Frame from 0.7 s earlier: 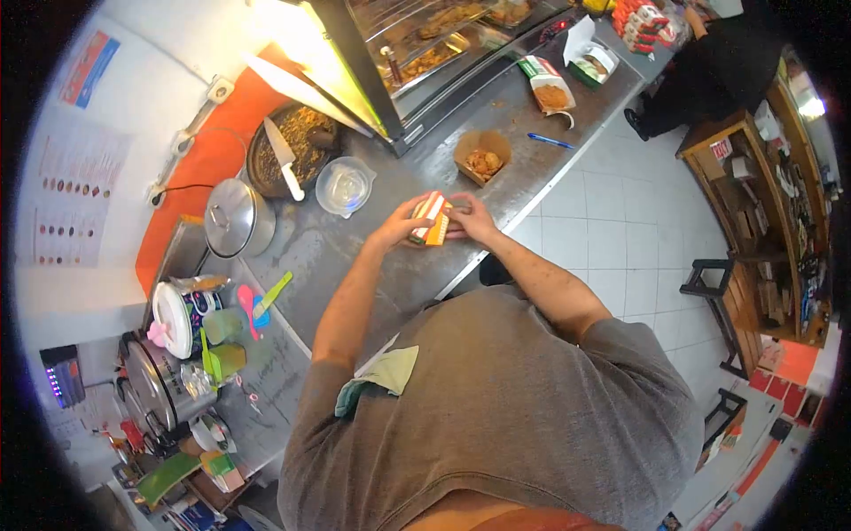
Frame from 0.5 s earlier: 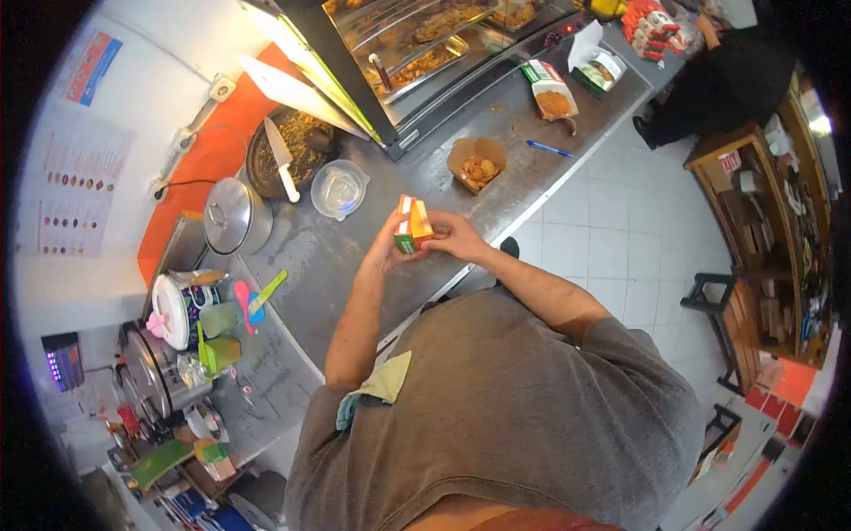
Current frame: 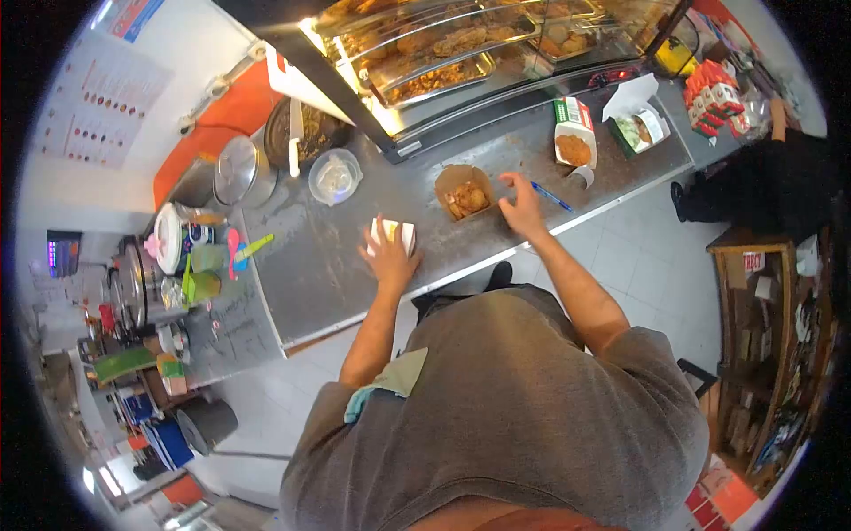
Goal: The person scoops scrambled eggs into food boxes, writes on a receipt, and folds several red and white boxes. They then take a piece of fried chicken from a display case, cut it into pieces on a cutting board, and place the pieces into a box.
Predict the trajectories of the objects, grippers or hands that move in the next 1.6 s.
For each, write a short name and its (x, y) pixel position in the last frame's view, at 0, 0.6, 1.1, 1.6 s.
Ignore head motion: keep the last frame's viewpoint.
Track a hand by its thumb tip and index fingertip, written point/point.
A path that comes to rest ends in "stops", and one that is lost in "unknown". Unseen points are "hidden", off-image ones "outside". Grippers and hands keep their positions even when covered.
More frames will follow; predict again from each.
brown cardboard takeout box: (464, 192) (471, 194) (474, 213) (476, 215)
left hand: (427, 256)/(401, 225) (465, 203)/(445, 177) (462, 203)/(446, 187) (472, 215)/(467, 213)
right hand: (494, 204)/(493, 182) (480, 188)/(487, 156) (482, 216)/(486, 206) (483, 216)/(484, 207)

